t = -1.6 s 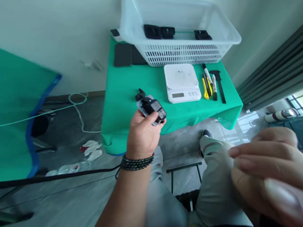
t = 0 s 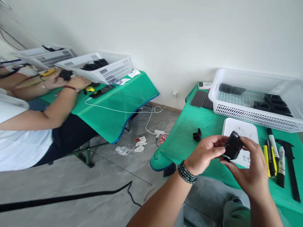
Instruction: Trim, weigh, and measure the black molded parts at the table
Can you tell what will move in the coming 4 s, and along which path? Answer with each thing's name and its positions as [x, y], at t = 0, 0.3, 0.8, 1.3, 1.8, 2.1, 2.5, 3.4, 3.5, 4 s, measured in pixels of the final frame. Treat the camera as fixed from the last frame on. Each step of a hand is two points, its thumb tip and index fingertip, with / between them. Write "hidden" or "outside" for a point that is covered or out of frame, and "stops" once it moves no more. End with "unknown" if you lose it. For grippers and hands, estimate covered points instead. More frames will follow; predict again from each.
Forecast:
black molded plastic part: [232, 146] [240, 141] [238, 151] [234, 154] outside outside outside outside outside [270, 89]
left hand: [228, 149]/[232, 140] [225, 140]/[229, 133] [237, 165]/[242, 139] [237, 160]/[234, 143] outside/[238, 213] outside outside [189, 148]/[194, 146] [192, 145]/[195, 141] [194, 147]/[193, 136]
right hand: [222, 157]/[239, 136] [228, 151]/[248, 134] [258, 145]/[232, 143] [255, 149]/[232, 152] outside/[223, 225] outside outside outside outside [265, 96]/[272, 89]

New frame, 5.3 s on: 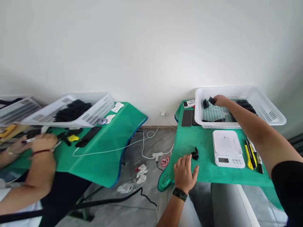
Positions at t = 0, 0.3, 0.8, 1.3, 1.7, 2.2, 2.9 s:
black molded plastic part: [212, 100] [221, 102] [238, 148] [238, 183] [228, 226] outside outside
left hand: [195, 165]/[191, 155] [195, 162]/[190, 152] [194, 176]/[186, 162] [238, 210]/[230, 192] outside/[210, 212] outside outside
right hand: [212, 104]/[213, 103] [218, 110]/[217, 108] [241, 167]/[238, 157] [247, 206]/[235, 186] outside outside outside/[199, 222]

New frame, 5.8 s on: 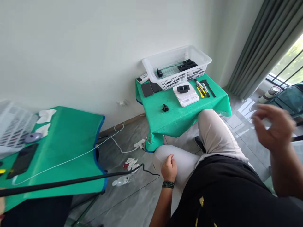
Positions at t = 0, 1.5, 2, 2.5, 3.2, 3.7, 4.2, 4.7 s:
left hand: [171, 158]/[174, 155] [174, 149]/[176, 154] [168, 121]/[168, 127] [161, 107]/[161, 106] [161, 107]/[158, 104] [162, 108]/[159, 104] [162, 108]/[159, 104] [177, 90]/[177, 86]
right hand: [250, 118]/[250, 107] [198, 131]/[195, 119] [196, 131]/[195, 121] [198, 129]/[197, 119] [194, 127]/[194, 117] [194, 127]/[194, 117] [194, 125]/[195, 116] [193, 121]/[193, 113]

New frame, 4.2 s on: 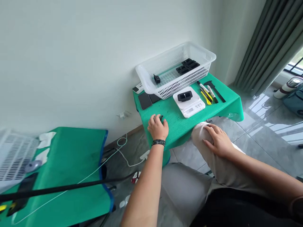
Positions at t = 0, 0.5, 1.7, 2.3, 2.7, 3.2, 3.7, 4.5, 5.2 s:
black molded plastic part: [185, 96] [183, 97] [180, 98] [181, 100] [180, 100] [182, 101] stops
yellow and black utility knife: [206, 97] [206, 97] [206, 97] [204, 99] [203, 98] [207, 100] [207, 99] [185, 102] [182, 106]
left hand: [164, 121]/[161, 117] [179, 99]/[178, 94] [179, 102]/[180, 102] [178, 102]/[180, 103] [178, 101]/[180, 103] [182, 105]/[181, 101] stops
right hand: [204, 140]/[203, 128] [202, 135]/[201, 125] [204, 110]/[207, 100] [205, 109]/[207, 104] [206, 108]/[207, 99] [207, 103]/[210, 99] [207, 104]/[211, 98] [190, 108]/[190, 99] [187, 111]/[185, 102]

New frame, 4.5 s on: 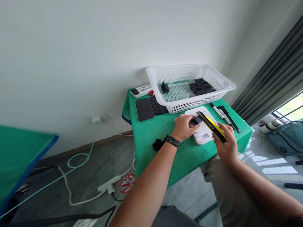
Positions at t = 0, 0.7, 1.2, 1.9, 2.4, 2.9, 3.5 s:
black molded plastic part: [195, 121] [196, 120] [196, 120] [189, 117] [195, 119] [198, 119] [194, 119]
yellow and black utility knife: [212, 126] [205, 129] [213, 126] [213, 123] [212, 126] [219, 124] [218, 123]
left hand: [197, 126]/[196, 120] [196, 126]/[196, 121] [196, 124]/[195, 120] [198, 118]/[191, 119] [200, 121]/[198, 119] [197, 121]/[198, 123] [197, 120]/[196, 117]
right hand: [213, 133]/[215, 122] [206, 136]/[204, 124] [212, 134]/[211, 122] [214, 131]/[213, 119] [213, 134]/[210, 123] [217, 131]/[216, 121] [217, 130]/[217, 120]

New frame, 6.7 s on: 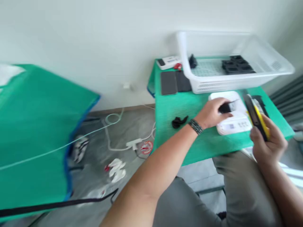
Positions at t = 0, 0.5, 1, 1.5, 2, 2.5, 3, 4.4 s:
yellow and black utility knife: [257, 117] [252, 119] [245, 121] [255, 115] [251, 116] [253, 116] [254, 115] [251, 115]
left hand: [235, 116]/[232, 106] [231, 114]/[226, 111] [233, 114]/[226, 112] [232, 111]/[223, 108] [221, 112]/[225, 95] [222, 114]/[226, 94] [227, 111]/[227, 95] [229, 111]/[227, 91]
right hand: [252, 127]/[262, 115] [252, 128]/[257, 115] [249, 125]/[253, 113] [252, 122]/[257, 110] [248, 125]/[250, 112] [251, 122]/[253, 111] [254, 122]/[256, 111] [251, 122]/[253, 111]

